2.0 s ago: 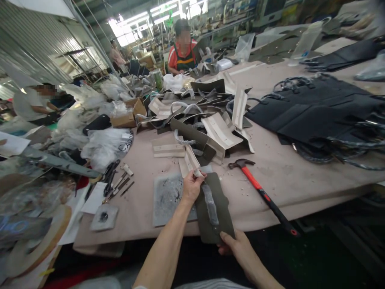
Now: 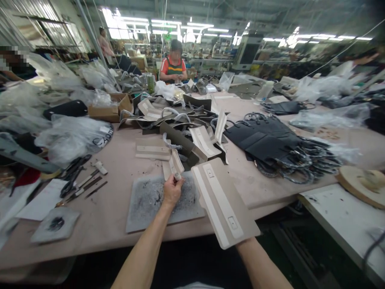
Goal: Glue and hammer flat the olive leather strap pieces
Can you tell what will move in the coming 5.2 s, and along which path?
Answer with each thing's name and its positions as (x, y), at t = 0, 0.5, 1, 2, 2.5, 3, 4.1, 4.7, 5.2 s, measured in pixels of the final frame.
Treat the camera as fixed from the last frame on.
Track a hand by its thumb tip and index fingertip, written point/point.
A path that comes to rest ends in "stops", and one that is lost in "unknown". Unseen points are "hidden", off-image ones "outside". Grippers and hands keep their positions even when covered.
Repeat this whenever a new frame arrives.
small metal punch tool: (177, 177) (177, 178) (178, 178) (172, 177) (186, 177) (188, 179) (191, 182) stops
olive leather panel with handle: (224, 202) (156, 196) hidden hidden hidden hidden hidden hidden hidden
olive leather panel with handle: (177, 139) (177, 139) (177, 139) (190, 183) (197, 210) (197, 210) (194, 214) stops
right hand: (208, 193)/(204, 205) (146, 188)/(147, 182) (172, 153)/(171, 150) unknown

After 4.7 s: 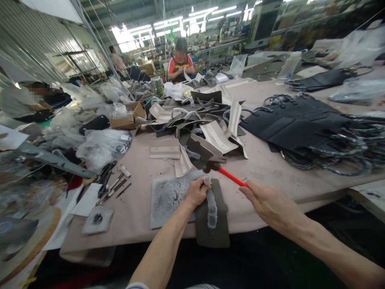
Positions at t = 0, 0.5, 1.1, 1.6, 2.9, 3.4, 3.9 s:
red and black claw hammer: (242, 185) (245, 190) (254, 194) (254, 194) (251, 190) (250, 178) (291, 152)
small metal punch tool: (207, 181) (208, 181) (207, 180) (187, 172) (202, 178) (207, 180) (207, 181)
left hand: (208, 185)/(212, 183) (209, 185)/(212, 183) (210, 182)/(210, 180) (196, 172)/(194, 170) (208, 181)/(207, 180) (209, 186)/(212, 184) (209, 186)/(212, 185)
right hand: (242, 186)/(251, 195) (242, 193)/(249, 203) (214, 212)/(207, 210) (217, 194)/(220, 190) (246, 190)/(251, 187) (245, 179)/(247, 188) (263, 164)/(260, 172)

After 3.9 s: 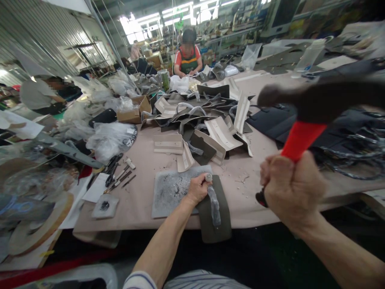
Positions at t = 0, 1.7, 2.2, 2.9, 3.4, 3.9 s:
red and black claw hammer: (293, 153) (249, 191) stops
small metal punch tool: (208, 178) hidden (201, 175) (192, 172) (202, 172) (202, 173)
olive leather panel with handle: (185, 157) (185, 157) (184, 154) (213, 207) stops
right hand: (263, 164)/(260, 171) (158, 179)/(160, 172) (180, 144)/(184, 145) (223, 201)/(215, 194) (228, 198)/(210, 189) (248, 190)/(248, 185)

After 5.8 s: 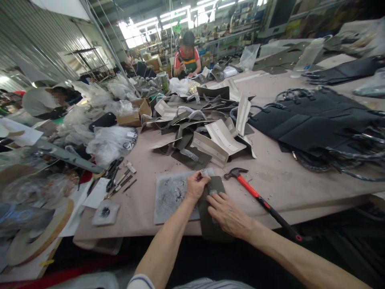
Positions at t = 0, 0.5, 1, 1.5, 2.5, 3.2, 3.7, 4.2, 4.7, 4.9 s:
red and black claw hammer: (258, 197) (258, 197) (258, 197) (253, 194) (258, 178) (220, 188) stops
small metal punch tool: (204, 173) (199, 172) (206, 176) (208, 178) (211, 182) (211, 183) (202, 179) (204, 179) (205, 179) (202, 178)
olive leather panel with handle: (215, 210) (222, 210) (221, 215) (221, 215) (221, 215) (222, 217) (239, 183) hidden hidden hidden
olive leather panel with handle: (192, 157) (192, 157) (192, 157) (192, 157) (192, 157) (192, 157) (192, 157) (192, 157) (188, 150) (202, 160)
left hand: (211, 178)/(207, 176) (205, 176)/(203, 171) (212, 181)/(211, 178) (212, 183)/(212, 180) (213, 186)/(216, 184) (214, 186)/(214, 184) (208, 181)/(205, 176) unknown
right hand: (215, 214)/(212, 213) (217, 197)/(220, 193) (213, 198)/(214, 192) (254, 196)/(259, 199) (254, 179)/(258, 188) (217, 207)/(213, 196) (249, 161)/(244, 159) (177, 164)/(178, 160) (189, 146)/(189, 141) (207, 155)/(207, 142)

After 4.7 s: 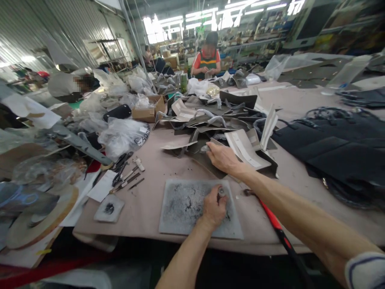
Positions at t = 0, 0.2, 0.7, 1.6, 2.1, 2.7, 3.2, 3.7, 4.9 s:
red and black claw hammer: (275, 223) (275, 223) (275, 223) (275, 223) (275, 223) (298, 238) (305, 234) (288, 220) (281, 230)
small metal punch tool: (221, 193) (218, 192) (213, 188) (222, 190) (224, 190) (228, 193) (229, 197) (230, 196) (209, 180)
olive leather panel with handle: (211, 159) (230, 177) (239, 230) (231, 232) (232, 232) (235, 236) (235, 236) (235, 236) (239, 225)
left hand: (224, 198)/(223, 188) (222, 196)/(223, 188) (220, 191)/(218, 188) (230, 193)/(228, 191) (229, 195)/(230, 193) (230, 200)/(233, 198) (230, 200)/(233, 199) (230, 201)/(234, 199) (218, 183)/(213, 180)
right hand: (209, 155)/(208, 148) (235, 170)/(234, 154) (247, 231)/(248, 214) (233, 235)/(232, 216) (232, 236)/(230, 215) (275, 231)/(279, 233) (273, 217)/(283, 228) (272, 220)/(278, 229) (239, 212)/(241, 205)

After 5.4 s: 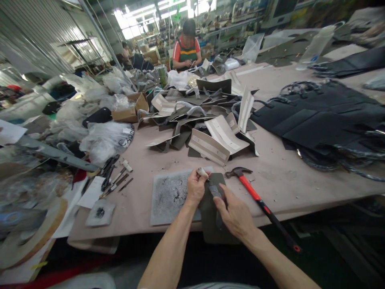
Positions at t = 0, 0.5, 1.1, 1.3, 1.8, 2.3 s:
red and black claw hammer: (257, 200) (254, 200) (260, 196) (264, 195) (247, 189) (253, 186)
small metal punch tool: (202, 172) (204, 172) (204, 173) (208, 173) (211, 177) (211, 177)
left hand: (208, 174)/(207, 173) (210, 175)/(209, 174) (210, 177)/(209, 176) (211, 178)/(211, 176) (212, 181)/(214, 178) (212, 181)/(215, 180)
right hand: (218, 196)/(221, 185) (253, 201)/(257, 204) (248, 194)/(255, 205) (255, 193)/(262, 208) (245, 187)/(251, 195) (250, 194)/(257, 200)

